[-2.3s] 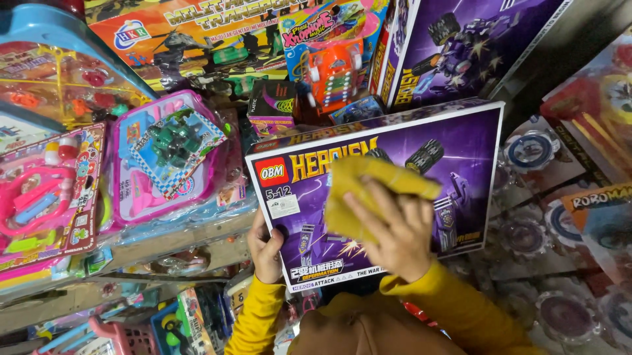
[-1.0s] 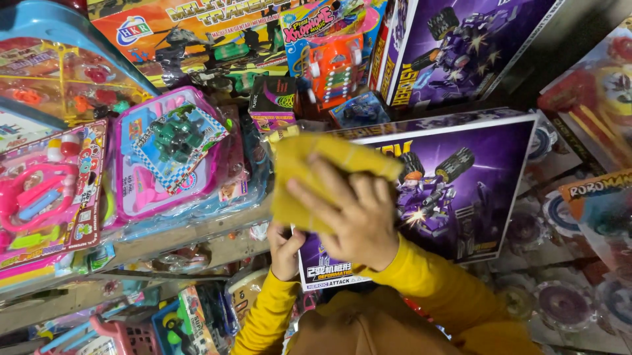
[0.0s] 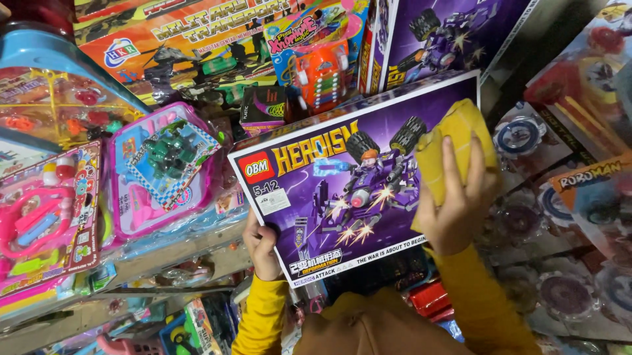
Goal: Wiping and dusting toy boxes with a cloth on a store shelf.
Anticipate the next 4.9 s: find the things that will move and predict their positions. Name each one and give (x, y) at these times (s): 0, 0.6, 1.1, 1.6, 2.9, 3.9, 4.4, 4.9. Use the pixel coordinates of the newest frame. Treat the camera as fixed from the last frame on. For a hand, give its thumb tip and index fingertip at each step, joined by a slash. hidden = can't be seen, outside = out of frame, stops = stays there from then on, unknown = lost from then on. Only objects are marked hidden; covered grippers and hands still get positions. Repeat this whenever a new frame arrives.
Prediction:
purple Heroism toy box: (365, 187) (364, 181) (365, 196) (356, 209) (340, 199) (345, 205) (343, 207) (353, 206)
yellow cleaning cloth: (456, 156) (414, 181) (468, 116) (480, 167) (407, 241) (409, 263) (449, 226) (404, 255)
left hand: (263, 225)/(267, 195) (260, 224)/(264, 194) (267, 237)/(272, 211) (254, 250)/(257, 218) (323, 290)/(325, 283) (301, 300)/(312, 257) (298, 300)/(306, 261) (301, 299)/(310, 257)
right hand: (428, 179)/(448, 144) (396, 214)/(385, 184) (435, 161)/(431, 119) (470, 174)/(474, 144) (404, 264)/(380, 236) (404, 294)/(378, 266) (433, 250)/(441, 211) (400, 279)/(376, 246)

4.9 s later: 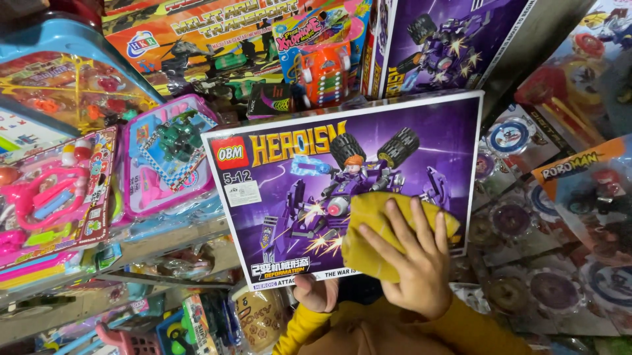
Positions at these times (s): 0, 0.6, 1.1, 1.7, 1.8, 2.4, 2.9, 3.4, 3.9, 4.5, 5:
purple Heroism toy box: (349, 193) (354, 195) (367, 200) (368, 201) (373, 200) (381, 203) (390, 199) (395, 196) (407, 198) (382, 187) (359, 180)
yellow cleaning cloth: (393, 233) (437, 179) (353, 230) (424, 166) (407, 180) (385, 179) (390, 147) (323, 201) (316, 206) (351, 235) (401, 206)
left hand: (295, 277)/(306, 240) (302, 283)/(308, 248) (305, 282)/(318, 251) (322, 281)/(324, 265) (328, 285)/(330, 287) (343, 287)/(342, 288) (354, 278)/(352, 269) (363, 275)/(362, 267) (350, 281)/(352, 273) (316, 272)/(327, 236) (304, 271)/(322, 237)
right hand: (389, 257)/(367, 223) (414, 200)/(422, 166) (348, 261)/(318, 227) (393, 209)/(383, 173) (395, 196)/(395, 160) (375, 204)/(358, 175) (373, 178)/(364, 134) (321, 230)/(291, 206) (324, 236)/(282, 214) (349, 260)/(316, 241) (394, 228)/(376, 201)

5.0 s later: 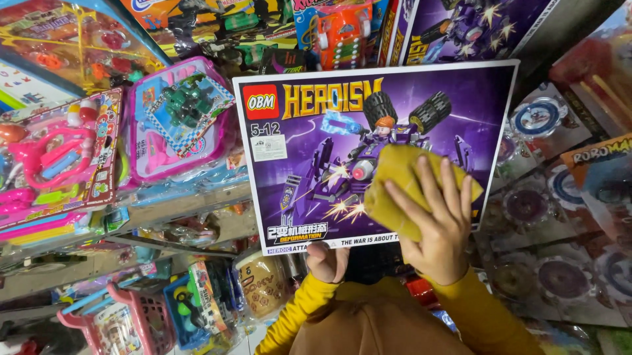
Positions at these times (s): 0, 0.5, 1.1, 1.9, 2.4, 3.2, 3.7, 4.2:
purple Heroism toy box: (371, 160) (386, 161) (421, 168) (414, 169) (425, 178) (429, 171) (430, 175) (391, 162)
yellow cleaning cloth: (417, 189) (370, 217) (354, 217) (346, 235) (346, 243) (352, 201) (305, 247) (354, 218)
left hand: (309, 249)/(329, 216) (294, 261)/(324, 200) (310, 256)/(331, 208) (294, 258)/(321, 209) (261, 250)/(313, 206) (280, 236)/(319, 192) (299, 272)/(271, 249) (267, 238)/(306, 195)
right hand: (406, 212)/(391, 182) (361, 247)/(330, 218) (340, 249)/(319, 217) (342, 267)/(310, 242) (358, 278)/(313, 256) (342, 232)/(317, 198) (318, 279)/(272, 258) (344, 251)/(321, 215)

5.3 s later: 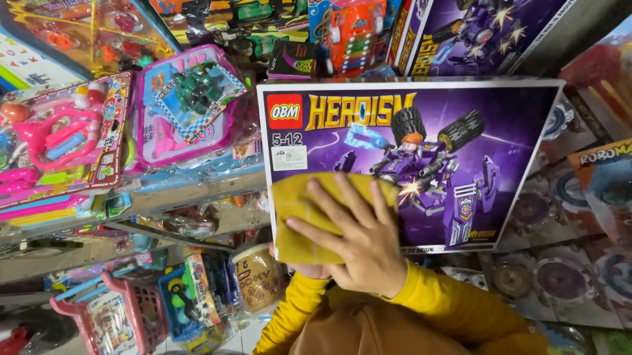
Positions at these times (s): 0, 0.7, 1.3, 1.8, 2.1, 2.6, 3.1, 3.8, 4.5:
purple Heroism toy box: (400, 172) (408, 184) (394, 181) (375, 167) (384, 177) (369, 171) (380, 172) (386, 183) (257, 185)
yellow cleaning cloth: (328, 217) (314, 189) (430, 143) (372, 234) (400, 241) (456, 208) (406, 225) (362, 190) (458, 115)
left hand: (266, 245)/(301, 193) (273, 247)/(301, 202) (258, 250)/(306, 198) (255, 242)/(292, 193) (257, 248)/(297, 199) (257, 248)/(295, 198) (257, 245)/(295, 199) (263, 239)/(294, 197) (203, 298)/(233, 251)
right hand: (316, 251)/(290, 219) (299, 234)/(275, 193) (403, 171)/(414, 121) (364, 251)/(350, 224) (391, 254)/(383, 229) (422, 228)/(430, 201) (403, 239)/(390, 208) (354, 206)/(348, 168) (450, 142)/(463, 106)

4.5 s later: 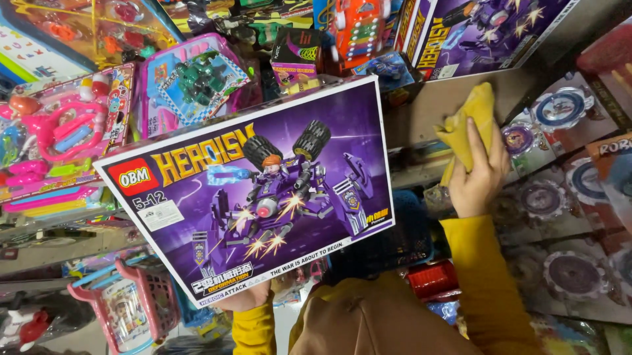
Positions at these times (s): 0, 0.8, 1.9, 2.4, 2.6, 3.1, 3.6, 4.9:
purple Heroism toy box: (259, 192) (305, 189) (305, 183) (312, 180) (322, 176) (316, 169) (341, 154) (475, 40)
yellow cleaning cloth: (470, 128) (461, 135) (444, 158) (467, 137) (469, 135) (461, 132) hidden hidden
left hand: (202, 304)/(232, 259) (211, 270)/(245, 225) (212, 258)/(242, 213) (216, 255)/(248, 209) (222, 251)/(251, 207) (223, 246)/(250, 204) (247, 244)/(283, 199) (387, 132)/(358, 95)
right hand: (460, 156)/(475, 119) (446, 177)/(427, 143) (441, 156)/(438, 132) (436, 154)/(434, 136) (429, 148)/(433, 126) (448, 161)/(451, 133) (429, 213)/(436, 191) (515, 89)/(577, 68)

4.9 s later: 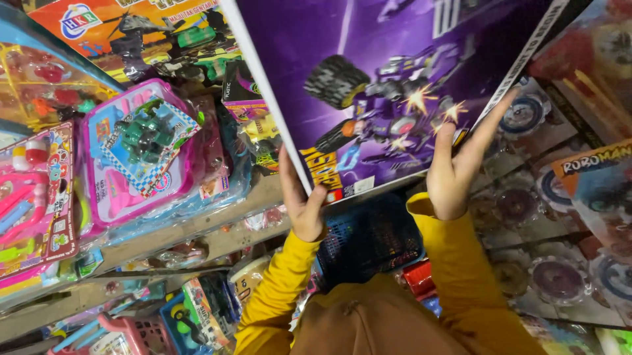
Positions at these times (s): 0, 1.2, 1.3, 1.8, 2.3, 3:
purple Heroism toy box: (395, 74) (464, 18) (466, 18) (461, 10) (455, 8) (448, 22)
left hand: (322, 185)/(284, 146) (399, 96)/(370, 53) (399, 95)/(371, 45) (390, 75)/(355, 39) (377, 66)/(352, 32) (404, 165)/(400, 134)
right hand: (448, 121)/(507, 95) (507, 35)/(536, 21) (510, 37)/(536, 27) (489, 30)/(535, 20) (471, 30)/(527, 23) (441, 64)/(481, 50)

